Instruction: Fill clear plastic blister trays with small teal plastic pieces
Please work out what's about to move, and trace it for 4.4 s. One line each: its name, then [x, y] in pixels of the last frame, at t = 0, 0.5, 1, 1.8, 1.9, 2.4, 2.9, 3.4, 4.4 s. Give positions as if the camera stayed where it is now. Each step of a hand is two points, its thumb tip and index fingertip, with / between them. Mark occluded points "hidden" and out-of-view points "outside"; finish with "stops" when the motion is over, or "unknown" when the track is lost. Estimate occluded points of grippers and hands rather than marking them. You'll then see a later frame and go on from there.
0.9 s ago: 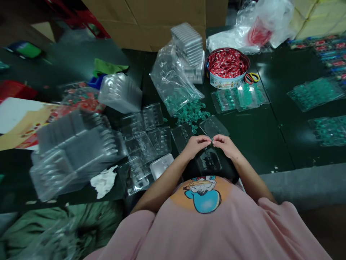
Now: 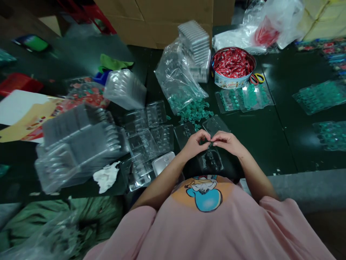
small teal plastic piece: [211, 143] [213, 143] [212, 143] [210, 138] [210, 138] [213, 138] [214, 118] stops
left hand: [210, 143]/[209, 141] [213, 145]/[210, 142] [213, 143]/[210, 138] [210, 138]/[207, 132] [210, 139]/[207, 132] [213, 138]/[211, 134] [211, 118]/[213, 116] [209, 117]/[213, 118] [211, 123]/[211, 124]
right hand: [214, 144]/[211, 143] [214, 143]/[212, 143] [212, 142]/[214, 145] [212, 139]/[217, 139] [212, 140]/[218, 140] [215, 138]/[220, 137] [217, 118]/[218, 116] [216, 116]/[214, 116] [217, 118]/[213, 118]

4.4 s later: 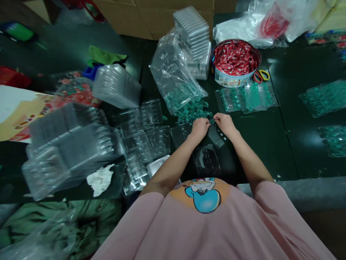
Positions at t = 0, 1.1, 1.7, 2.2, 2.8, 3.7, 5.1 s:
small teal plastic piece: hidden hidden [214, 116] [211, 121] [211, 127] [211, 125] [215, 127]
left hand: [210, 125]/[210, 125] [216, 125]/[216, 127] [212, 118]/[212, 115] [210, 121]/[211, 118] [212, 129]/[210, 126] [208, 125]/[209, 120] [210, 126]/[215, 125]
right hand: [216, 120]/[212, 120] [212, 115]/[210, 112] [214, 119]/[212, 115] [211, 124]/[210, 118] [210, 131]/[215, 129] [215, 127]/[217, 129] [219, 126]/[215, 126]

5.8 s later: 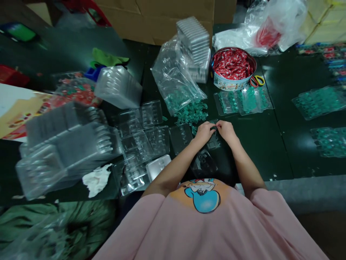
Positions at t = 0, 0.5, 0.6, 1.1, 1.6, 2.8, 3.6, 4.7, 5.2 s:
small teal plastic piece: hidden [206, 114] [206, 115] [214, 124] [217, 128] [216, 132] hidden hidden hidden
small teal plastic piece: hidden hidden hidden hidden hidden hidden [203, 117] [194, 131] [184, 130]
left hand: [214, 130]/[215, 127] [210, 125]/[210, 122] [206, 120]/[206, 117] [212, 122]/[211, 118] [215, 125]/[216, 122] [217, 134]/[218, 132] [211, 132]/[211, 130] [192, 130]/[190, 125] [183, 131]/[180, 127]
right hand: [218, 125]/[214, 125] [208, 116]/[205, 113] [208, 116]/[206, 113] [216, 121]/[213, 123] [219, 126]/[222, 125] [221, 132]/[216, 131] [205, 119]/[203, 116] [198, 127]/[195, 129] [197, 123]/[191, 117]

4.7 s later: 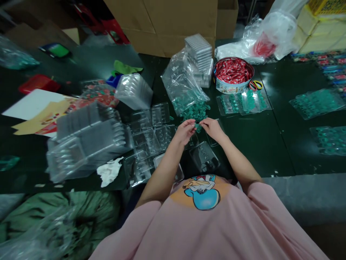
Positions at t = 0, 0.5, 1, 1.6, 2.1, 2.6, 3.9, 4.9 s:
small teal plastic piece: [198, 127] [189, 125] [202, 128] [220, 132] [219, 134] [219, 135] hidden hidden
small teal plastic piece: hidden hidden hidden hidden hidden hidden [205, 130] [217, 131]
left hand: [196, 126]/[194, 122] [188, 126]/[186, 122] [202, 127]/[200, 124] [218, 132]/[219, 130] [215, 135]/[219, 134] [213, 135]/[218, 134] [203, 132]/[205, 129] [219, 135]/[219, 128]
right hand: [202, 124]/[198, 126] [201, 121]/[195, 116] [204, 127]/[205, 129] [223, 130]/[224, 130] [223, 134]/[220, 134] [223, 133]/[220, 133] [211, 133]/[209, 132] [218, 132]/[219, 132]

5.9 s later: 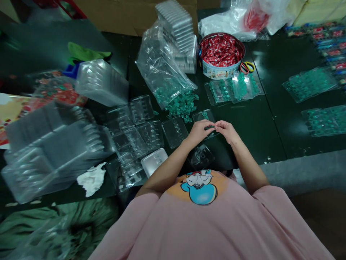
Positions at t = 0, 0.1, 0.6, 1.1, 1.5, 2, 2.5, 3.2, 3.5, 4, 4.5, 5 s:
clear plastic blister tray: [205, 123] [205, 123] [206, 123] [205, 123] [205, 126] [218, 127] [264, 113] [267, 109] stops
clear plastic blister tray: [201, 157] [201, 157] [201, 157] [201, 157] [201, 157] [201, 157] [201, 157] [198, 153] [206, 142] [205, 131] stops
left hand: [214, 129]/[216, 127] [214, 131]/[216, 130] [214, 134]/[214, 133] [213, 134]/[213, 135] [203, 131]/[205, 128] [189, 131]/[189, 130] [188, 131]/[189, 130] [180, 135]/[182, 134] [189, 138]/[192, 136] [189, 126]/[191, 123] [188, 118]/[189, 115] [192, 118]/[194, 112]
right hand: [214, 127]/[215, 127] [214, 130]/[215, 129] [218, 129]/[217, 129] [217, 125]/[215, 125] [206, 117]/[203, 115] [233, 127]/[227, 123] [277, 117]/[274, 113] [199, 135]/[198, 134] [210, 125]/[209, 126] [202, 114]/[201, 113] [193, 116]/[190, 115] [195, 117]/[192, 115]

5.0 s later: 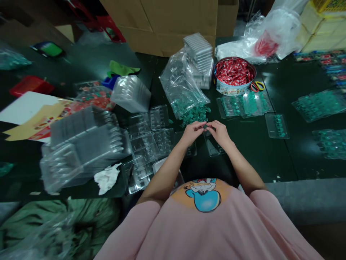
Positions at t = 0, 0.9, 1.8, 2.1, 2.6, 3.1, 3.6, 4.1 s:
small teal plastic piece: [205, 126] [211, 126] [219, 124] [217, 128] [215, 130] hidden hidden hidden
left hand: [205, 129]/[207, 123] [210, 126]/[208, 125] [218, 125]/[221, 122] [216, 130]/[217, 126] [215, 132]/[217, 127] [215, 132]/[217, 130] [214, 132]/[215, 130] [203, 126]/[203, 120]
right hand: [207, 128]/[205, 126] [214, 127]/[214, 129] [219, 125]/[219, 125] [221, 126]/[221, 127] [222, 127]/[221, 128] [217, 131]/[215, 130] [213, 127]/[212, 125] [208, 122]/[208, 121]

